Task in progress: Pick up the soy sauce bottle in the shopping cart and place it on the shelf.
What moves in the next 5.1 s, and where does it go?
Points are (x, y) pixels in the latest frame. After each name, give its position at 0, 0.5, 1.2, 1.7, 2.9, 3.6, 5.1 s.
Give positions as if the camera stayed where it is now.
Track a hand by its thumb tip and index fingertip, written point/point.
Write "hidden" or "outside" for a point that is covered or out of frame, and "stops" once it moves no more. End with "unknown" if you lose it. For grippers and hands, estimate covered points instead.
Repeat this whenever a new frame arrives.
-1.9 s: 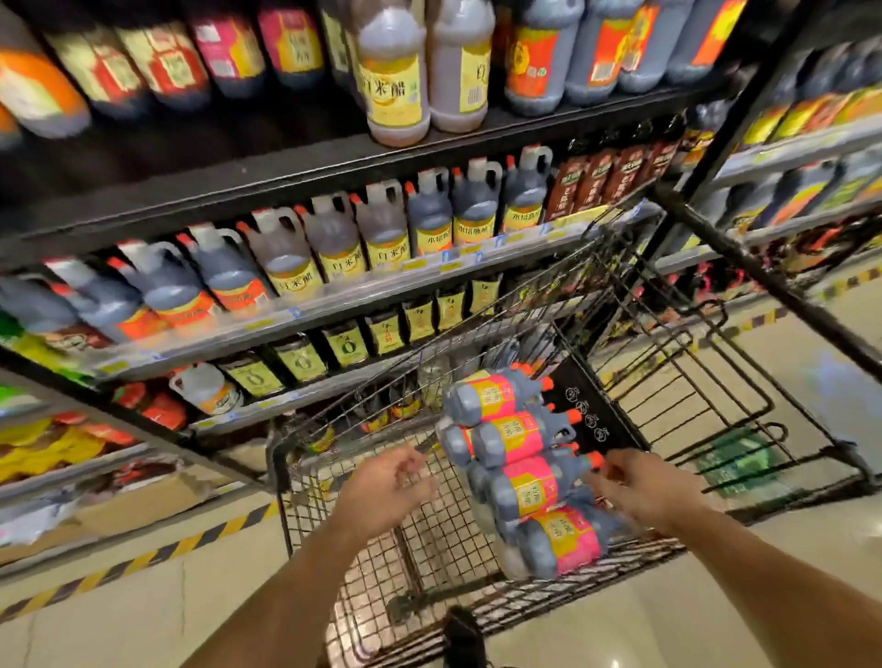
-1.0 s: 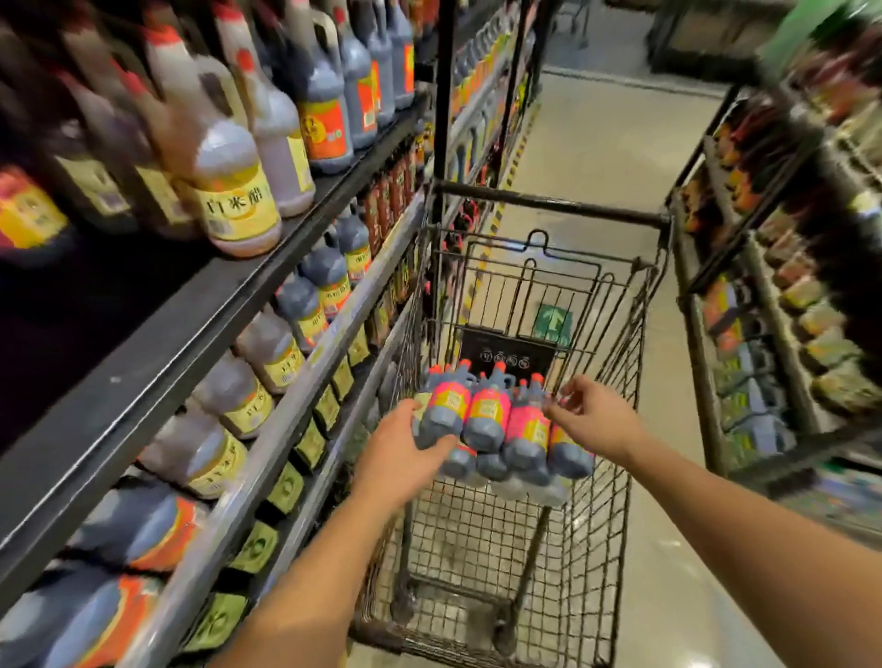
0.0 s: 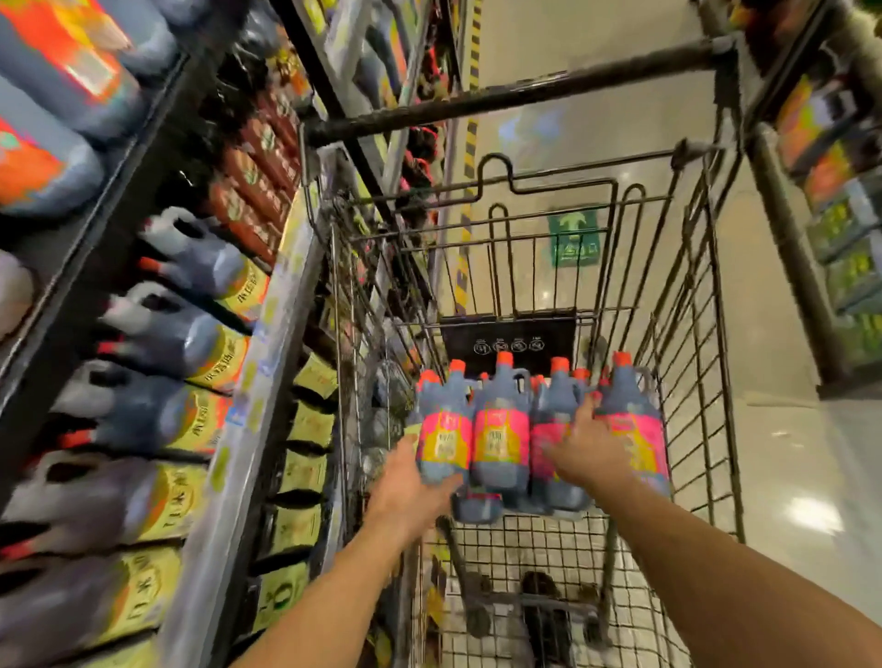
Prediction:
dark bottle with pink label: (445, 432) (446, 436) (443, 441) (289, 501) outside outside outside
dark bottle with pink label: (555, 438) (558, 442) (551, 426) (456, 458) outside outside outside
left hand: (462, 474)/(435, 435) (477, 453)/(445, 427) (472, 466)/(434, 411) (342, 585)/(233, 469) outside outside outside
right hand: (543, 437)/(595, 395) (523, 440)/(586, 412) (517, 438)/(565, 389) (404, 512)/(440, 428) outside outside (220, 556)/(278, 433)

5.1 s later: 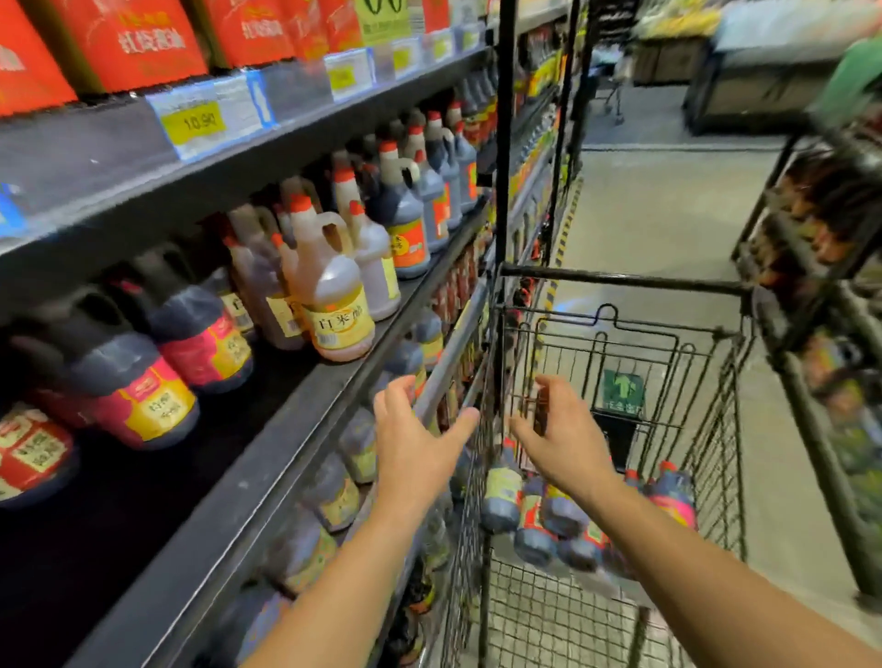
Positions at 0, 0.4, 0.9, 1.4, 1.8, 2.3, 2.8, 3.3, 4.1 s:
dark bottle with pink label: (562, 507) (562, 507) (562, 507) (558, 490) (549, 496) (503, 460) (391, 408) (182, 445) (164, 420)
dark bottle with pink label: (671, 501) (671, 501) (671, 501) (666, 491) (659, 490) (600, 445) (499, 396) (276, 386) (251, 339)
left hand: (471, 406)/(418, 376) (588, 456)/(546, 429) (595, 487)/(547, 455) (594, 497)/(547, 462) (586, 499)/(540, 465) (539, 476)/(489, 433) (443, 432)/(359, 379) (241, 456)/(152, 421) (233, 420)/(100, 411)
right hand: (510, 412)/(537, 376) (624, 470)/(652, 462) (632, 512)/(681, 482) (628, 512)/(688, 484) (631, 513)/(683, 486) (572, 462)/(631, 423) (463, 437)/(517, 354) (275, 457)/(314, 335) (241, 393)/(280, 307)

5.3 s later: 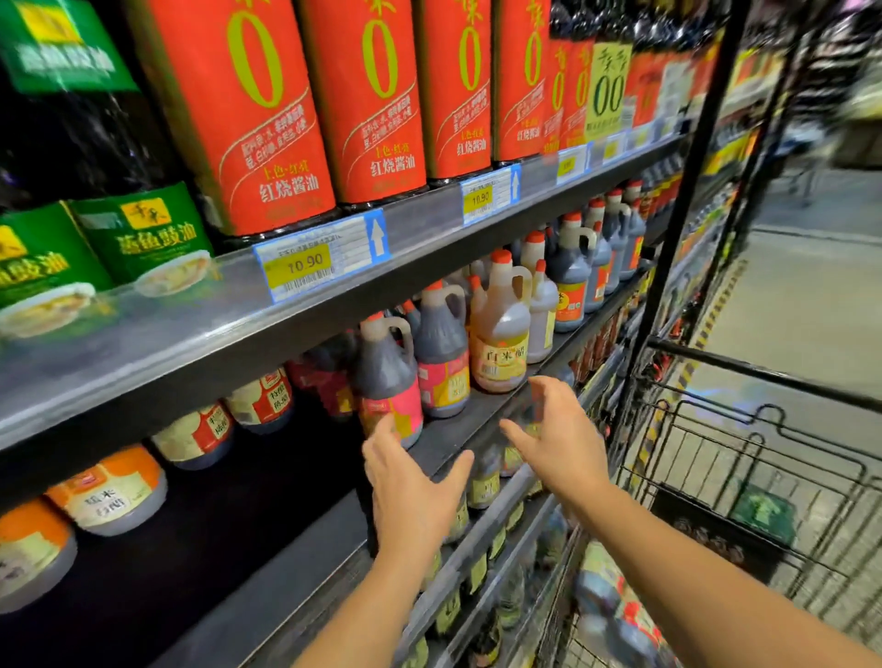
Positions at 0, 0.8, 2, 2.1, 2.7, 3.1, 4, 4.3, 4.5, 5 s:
dark bottle with cream and red label: (635, 623) (635, 623) (626, 622) (624, 625) (647, 596) (630, 508) (366, 466) (253, 500) (224, 512) (219, 480)
dark bottle with cream and red label: outside outside outside outside (748, 647) (747, 554) (471, 462) (363, 470) (332, 469) (302, 435)
left hand: (471, 451)/(398, 415) (682, 576)/(649, 544) (673, 632)/(623, 573) (668, 638)/(622, 581) (673, 623)/(650, 596) (662, 562)/(625, 526) (393, 555)/(328, 511) (287, 552)/(214, 522) (264, 557)/(169, 522) (256, 476)/(188, 477)
right hand: (500, 415)/(531, 374) (754, 623)/(778, 615) (720, 641)/outside (721, 649)/outside (725, 623)/(766, 625) (727, 572)/(772, 538) (433, 529)/(478, 422) (323, 534)/(363, 423) (288, 520)/(333, 437) (272, 465)/(304, 391)

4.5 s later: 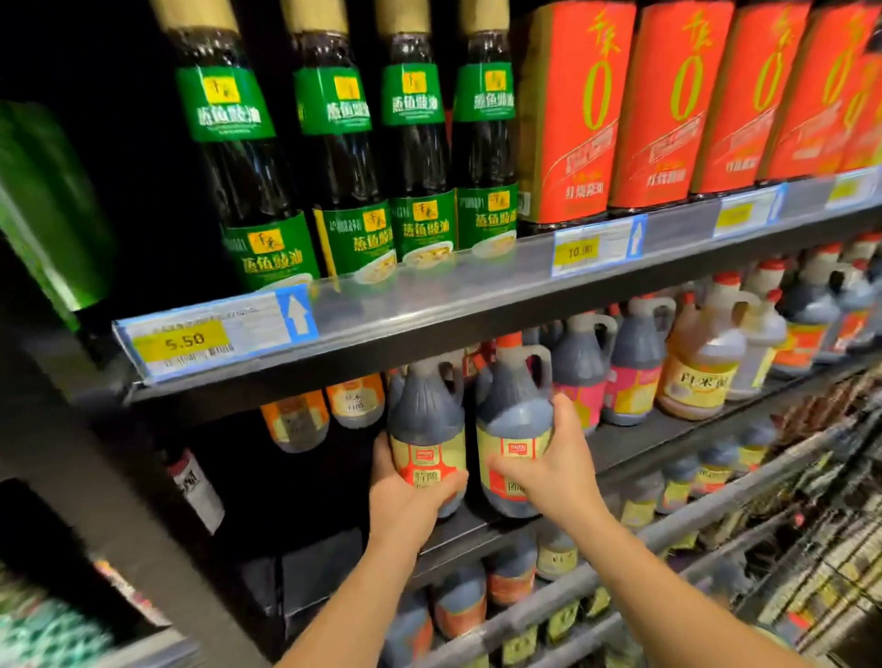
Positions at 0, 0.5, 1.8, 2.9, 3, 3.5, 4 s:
dark bottle with cream and red label: (427, 438) (428, 410) (430, 399) hidden hidden hidden hidden
dark bottle with cream and red label: (515, 434) (495, 396) (484, 381) hidden hidden hidden hidden
left hand: (467, 477)/(402, 428) (464, 417)/(411, 403) (462, 432)/(391, 395) outside/(831, 648) outside/(823, 654) outside/(771, 626) outside/(748, 620)
right hand: (489, 457)/(533, 405) (475, 413)/(509, 362) (474, 403)/(507, 375) outside outside outside outside

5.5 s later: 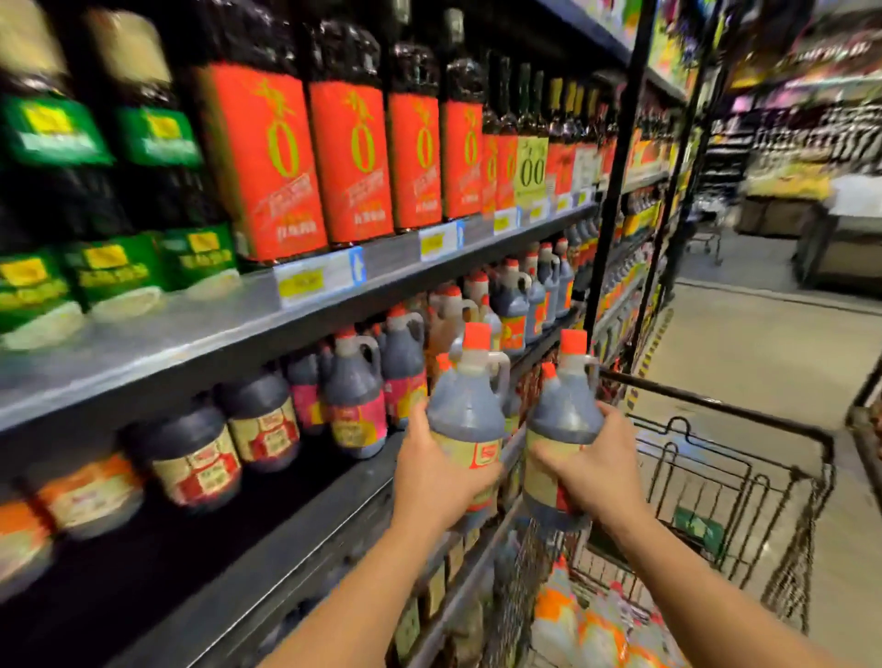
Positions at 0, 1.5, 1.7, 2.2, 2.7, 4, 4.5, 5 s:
dark bottle with cream and red label: (466, 430) (223, 471) (222, 467) (211, 473) stops
dark bottle with cream and red label: (562, 438) (299, 440) (298, 439) (294, 430) stops
left hand: (512, 462)/(446, 399) (284, 475)/(176, 466) (286, 476)/(175, 465) (277, 512)/(173, 498) (480, 512)/(426, 470) (577, 619)/(543, 588) (575, 633)/(549, 607) (577, 645)/(548, 616)
right hand: (528, 448)/(565, 413) (287, 474)/(315, 396) (288, 475)/(317, 393) (304, 463)/(342, 400) (503, 483)/(527, 448) (633, 655)/(672, 660) (616, 655)/(658, 646) (609, 652)/(649, 667)

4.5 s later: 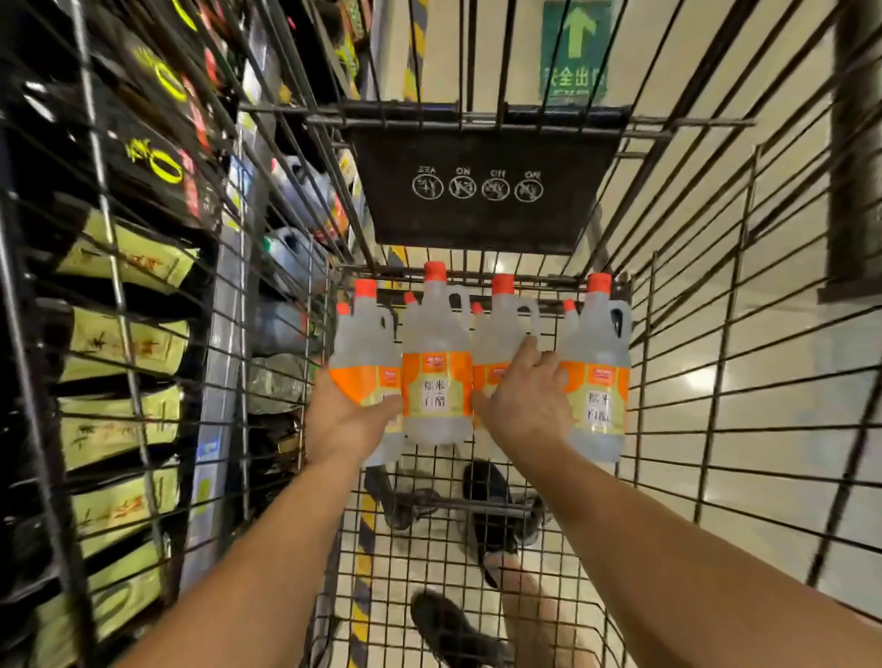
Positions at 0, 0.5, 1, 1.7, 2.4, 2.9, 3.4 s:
clear bottle with orange label: (367, 375) (359, 426) (291, 528) hidden hidden hidden hidden
clear bottle with orange label: (502, 365) (497, 377) (506, 465) hidden hidden hidden hidden
left hand: (404, 397)/(355, 374) (402, 446)/(346, 417) (371, 544)/(282, 486) unknown
right hand: (473, 389)/(533, 334) (462, 395)/(524, 365) (453, 453)/(531, 393) unknown

